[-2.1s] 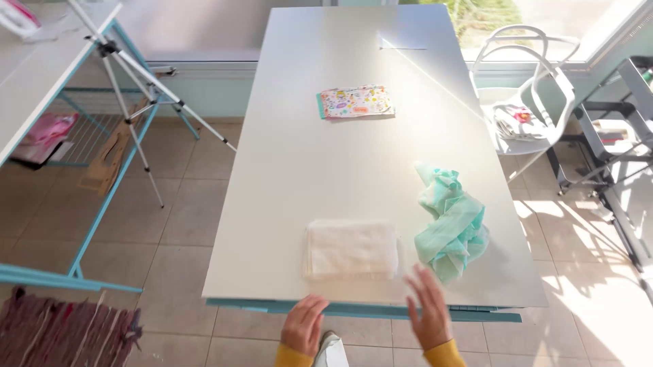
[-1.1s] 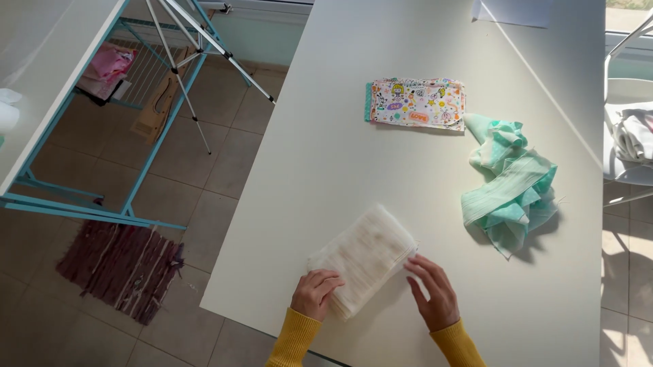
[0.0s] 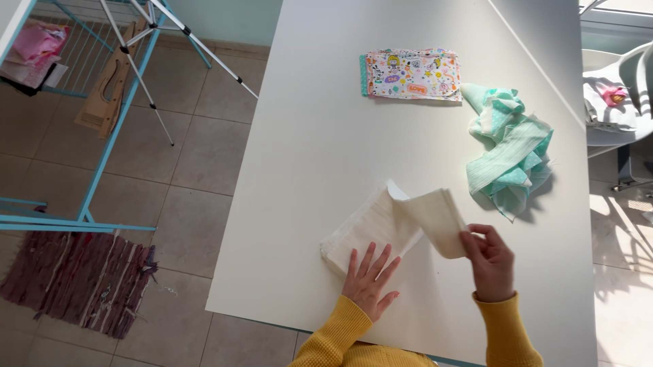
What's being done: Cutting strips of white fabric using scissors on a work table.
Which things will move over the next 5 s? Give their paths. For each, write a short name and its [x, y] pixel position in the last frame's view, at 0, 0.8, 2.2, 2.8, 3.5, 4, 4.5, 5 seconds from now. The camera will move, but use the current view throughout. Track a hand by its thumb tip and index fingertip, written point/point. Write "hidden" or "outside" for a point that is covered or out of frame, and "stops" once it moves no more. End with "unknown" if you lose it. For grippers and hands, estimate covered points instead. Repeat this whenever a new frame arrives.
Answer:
thick stack of white fabric: [367, 232] [319, 205] stops
white fabric rectangle: [434, 216] [480, 296] [491, 302] [487, 302] [486, 290] [463, 275] stops
left hand: [392, 284]/[387, 251] [374, 266]/[378, 252] [453, 296]/[446, 294] [456, 301]/[448, 289] [312, 259]/[311, 256] [270, 249]/[272, 238] [267, 244]/[268, 236] [281, 234]/[272, 230]
right hand: [464, 236]/[463, 230] [453, 295]/[455, 290] [451, 302]/[455, 300] [453, 304]/[451, 297] [445, 293]/[452, 263] [272, 245]/[276, 230] [286, 230]/[289, 226] [293, 226]/[295, 225]

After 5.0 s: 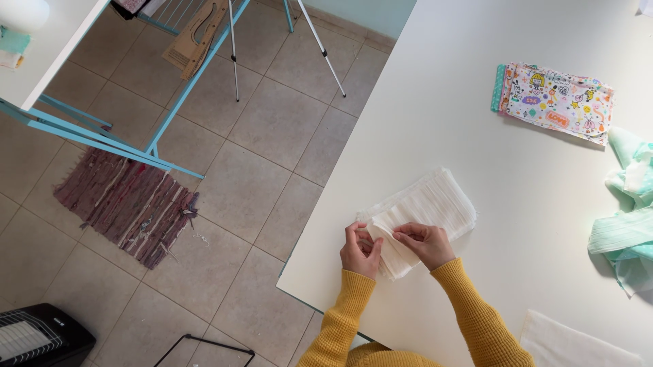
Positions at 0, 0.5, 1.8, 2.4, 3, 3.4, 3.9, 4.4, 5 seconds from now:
thin stack of white fabric: [421, 217] [422, 215] [429, 220] [426, 222] [426, 224] [429, 223] [433, 223] stops
left hand: [384, 239]/[373, 231] [385, 237]/[377, 244] [371, 241]/[359, 236] [375, 237]/[363, 236] [378, 240]/[371, 233] [377, 240]/[369, 240] [372, 238]/[368, 235] [382, 246]/[375, 237] [381, 245]/[372, 239]
right hand: [396, 234]/[395, 233] [394, 242]/[397, 239] [393, 238]/[399, 236] [393, 241]/[400, 235] [383, 246]/[391, 241] [391, 242]/[394, 240] [393, 242]/[401, 237] [390, 246]/[389, 240] [386, 252]/[391, 244]

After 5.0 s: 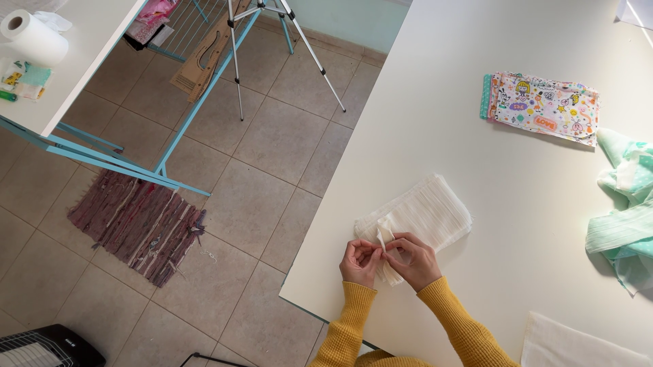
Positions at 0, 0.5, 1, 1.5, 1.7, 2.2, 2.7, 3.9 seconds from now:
thin stack of white fabric: [421, 220] [423, 219] [435, 227] outside outside outside outside outside
left hand: [380, 250]/[371, 244] [375, 250]/[367, 249] [374, 240]/[387, 230] [489, 273]/[489, 257] [536, 318]/[538, 301] [533, 333]/[529, 312] [547, 332]/[553, 323] outside
right hand: [385, 257]/[389, 249] [393, 248]/[393, 245] [414, 255]/[418, 243] [549, 268]/[502, 244] [629, 347]/[614, 329] outside [552, 349]/[559, 345] outside

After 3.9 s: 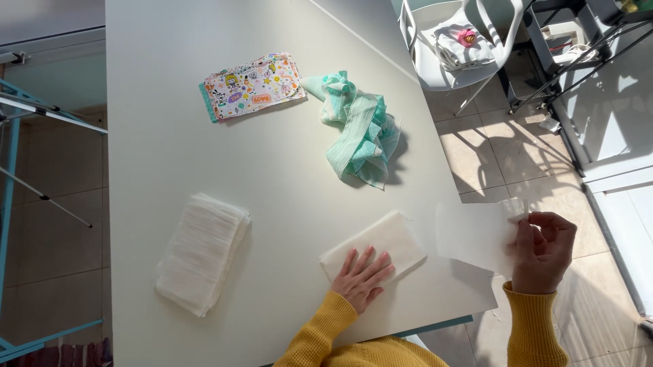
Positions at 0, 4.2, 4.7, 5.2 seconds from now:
thin stack of white fabric: [373, 252] [373, 252] [373, 252] [280, 242]
single sheer white fabric piece: [477, 234] [383, 201] stops
left hand: [383, 289]/[391, 264] outside outside/[352, 359] [282, 302]/[283, 274]

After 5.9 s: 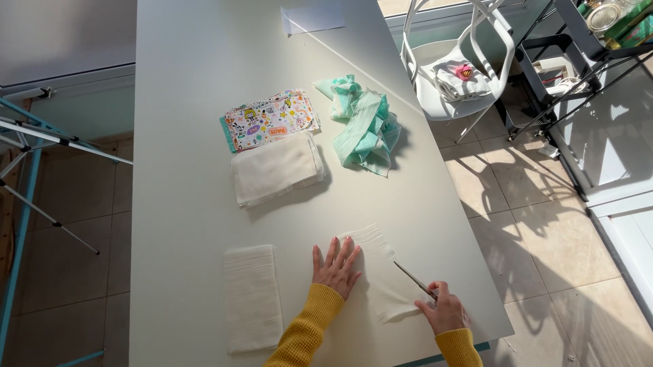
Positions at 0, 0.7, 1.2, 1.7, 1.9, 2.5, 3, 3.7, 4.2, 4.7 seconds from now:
single sheer white fabric piece: [382, 273] [393, 277] [369, 293] [363, 288] [369, 285] [367, 280] [366, 280] [383, 291] [384, 282] [377, 284]
metal scissors: [420, 284] [443, 277] [406, 303] [356, 303] [395, 286] [401, 255] [397, 253] [393, 225] [364, 215] [429, 285]
left hand: [362, 271]/[359, 246] [360, 254]/[356, 249] [337, 308]/[337, 306] [334, 298]/[333, 295] [329, 291]/[328, 288] [325, 271]/[316, 266] [323, 272]/[314, 267] [353, 309]/[346, 297] [375, 297]/[372, 275] [384, 307]/[384, 257]
right hand: [415, 301]/[433, 290] [429, 292]/[438, 292] [414, 305]/[417, 299] [370, 314]/[371, 296] [400, 294]/[400, 285] [403, 265]/[408, 269] [399, 263]/[410, 264] [394, 243]/[409, 233] [375, 232]/[381, 214] [443, 293]/[425, 282]

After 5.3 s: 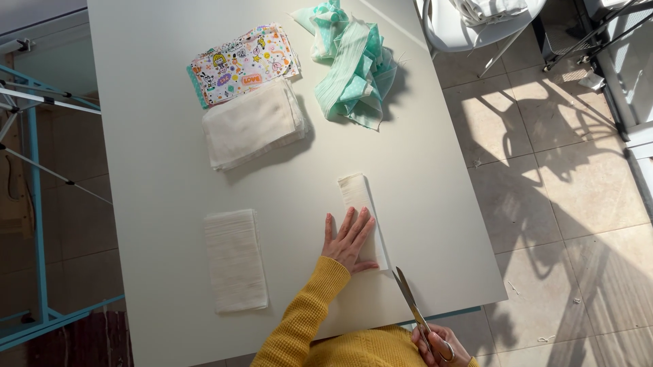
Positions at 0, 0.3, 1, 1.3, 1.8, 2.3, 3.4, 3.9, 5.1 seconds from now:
single sheer white fabric piece: [363, 222] [369, 231] [387, 241] [389, 241] [386, 245] [389, 259] [387, 273] [389, 278] [388, 282]
metal scissors: [417, 314] [415, 320] [410, 324] [407, 323] [407, 323] [407, 321] [403, 322] [401, 322] [397, 313]
left hand: [377, 271]/[369, 219] [385, 278]/[374, 226] [399, 294]/[392, 239] [400, 294]/[393, 238] [398, 298]/[392, 243] [399, 313]/[394, 257] [395, 328]/[390, 270] [397, 329]/[393, 276] [393, 334]/[394, 286]
right hand: [430, 333]/[415, 341] [434, 340]/[410, 347] [426, 350]/[399, 346] [418, 347]/[400, 347] [427, 349]/[400, 349] [421, 346]/[395, 345] [413, 344]/[390, 345] [417, 344]/[389, 343] [408, 335]/[388, 338]

